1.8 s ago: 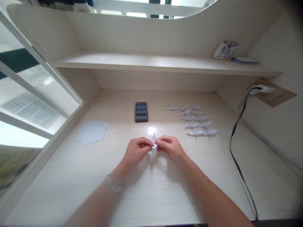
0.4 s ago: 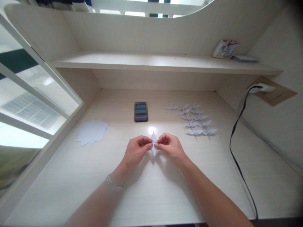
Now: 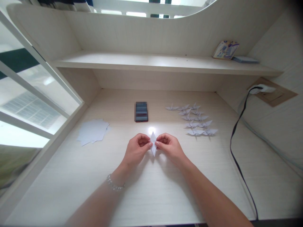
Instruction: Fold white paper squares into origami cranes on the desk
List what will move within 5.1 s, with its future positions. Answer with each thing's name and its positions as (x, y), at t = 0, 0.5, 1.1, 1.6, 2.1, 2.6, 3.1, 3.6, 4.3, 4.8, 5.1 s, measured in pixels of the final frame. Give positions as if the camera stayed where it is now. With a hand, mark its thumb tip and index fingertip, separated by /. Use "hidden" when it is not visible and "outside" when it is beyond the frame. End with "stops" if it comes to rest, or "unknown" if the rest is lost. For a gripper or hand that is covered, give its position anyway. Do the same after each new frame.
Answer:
white origami paper crane: (153, 144) (154, 144) (154, 143) (151, 138) (153, 138) (155, 145) (155, 149) (154, 147) (153, 147) (152, 147) (153, 141)
left hand: (152, 144)/(149, 141) (152, 144)/(149, 142) (153, 144)/(149, 142) (149, 139)/(145, 138) (153, 143)/(151, 138) (154, 145)/(155, 144) (152, 147)/(155, 145) (153, 144)/(154, 143) (152, 143)/(153, 140) (152, 143)/(152, 139) (154, 143)/(155, 143)
right hand: (155, 143)/(158, 141) (155, 144)/(158, 141) (155, 144)/(159, 139) (157, 140)/(155, 139) (154, 141)/(151, 141) (155, 145)/(155, 143) (156, 145)/(156, 144) (157, 144)/(157, 143) (155, 144)/(157, 144) (154, 144)/(157, 144) (157, 140)/(159, 138)

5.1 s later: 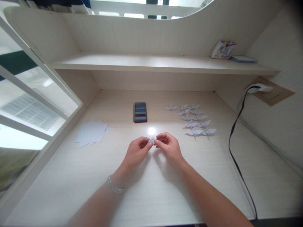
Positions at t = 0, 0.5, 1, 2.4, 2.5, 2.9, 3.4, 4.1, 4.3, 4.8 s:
right hand: (156, 141)/(157, 138) (154, 141)/(153, 142) (154, 142)/(153, 142) (156, 140)/(153, 139) (154, 142)/(152, 140) (154, 142)/(151, 140) (155, 141)/(151, 139) (155, 141)/(154, 140) (154, 142)/(154, 137) (155, 141)/(153, 140)

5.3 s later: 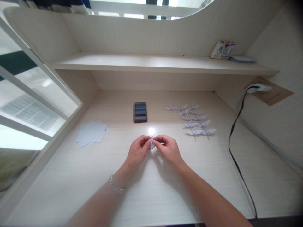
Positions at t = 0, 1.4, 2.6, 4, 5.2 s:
left hand: (152, 141)/(153, 140) (154, 143)/(157, 146) (154, 143)/(154, 145) (152, 142)/(152, 145) (149, 139)/(153, 143)
right hand: (154, 141)/(153, 141) (156, 142)/(155, 144) (154, 144)/(153, 143) (151, 146)/(151, 146) (153, 144)/(150, 147)

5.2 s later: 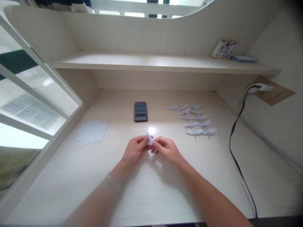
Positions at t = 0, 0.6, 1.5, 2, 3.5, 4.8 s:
white origami paper crane: (150, 140) (151, 142) (153, 144) (154, 145) (154, 150) (152, 144)
left hand: (150, 138)/(154, 142) (152, 140)/(155, 143) (154, 142)/(157, 146) (155, 142)/(157, 142) (156, 145)/(157, 149) (154, 142)/(154, 142)
right hand: (153, 143)/(151, 147) (155, 142)/(155, 142) (155, 143)/(155, 140) (155, 144)/(156, 140) (159, 147)/(156, 149) (158, 144)/(151, 144)

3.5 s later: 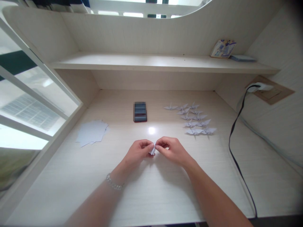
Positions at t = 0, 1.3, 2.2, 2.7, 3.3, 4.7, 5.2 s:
white origami paper crane: (153, 150) (152, 144) (152, 142) (151, 143) (151, 142) (155, 142) (153, 144)
left hand: (155, 146)/(157, 149) (153, 143)/(154, 143) (152, 142)/(152, 140) (154, 141)/(153, 143) (153, 140)/(154, 140) (154, 145)/(153, 144) (155, 144)/(153, 147)
right hand: (158, 147)/(155, 149) (157, 144)/(151, 144) (154, 142)/(153, 143) (154, 143)/(153, 145) (156, 139)/(154, 142) (157, 138)/(154, 138) (155, 143)/(151, 142)

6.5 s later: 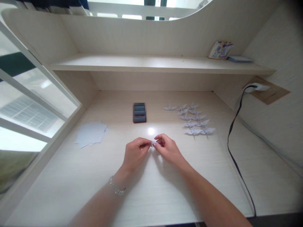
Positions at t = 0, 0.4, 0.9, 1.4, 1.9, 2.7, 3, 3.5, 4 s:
left hand: (150, 144)/(152, 144) (151, 144)/(151, 143) (152, 145)/(152, 151) (153, 143)/(152, 150) (152, 141)/(152, 147) (153, 142)/(153, 149) (153, 142)/(152, 149) stops
right hand: (155, 143)/(155, 140) (155, 145)/(156, 150) (154, 145)/(156, 151) (154, 143)/(156, 152) (158, 142)/(159, 149) (158, 142)/(160, 149) (157, 142)/(159, 148) (160, 141)/(162, 148) (162, 138)/(164, 148)

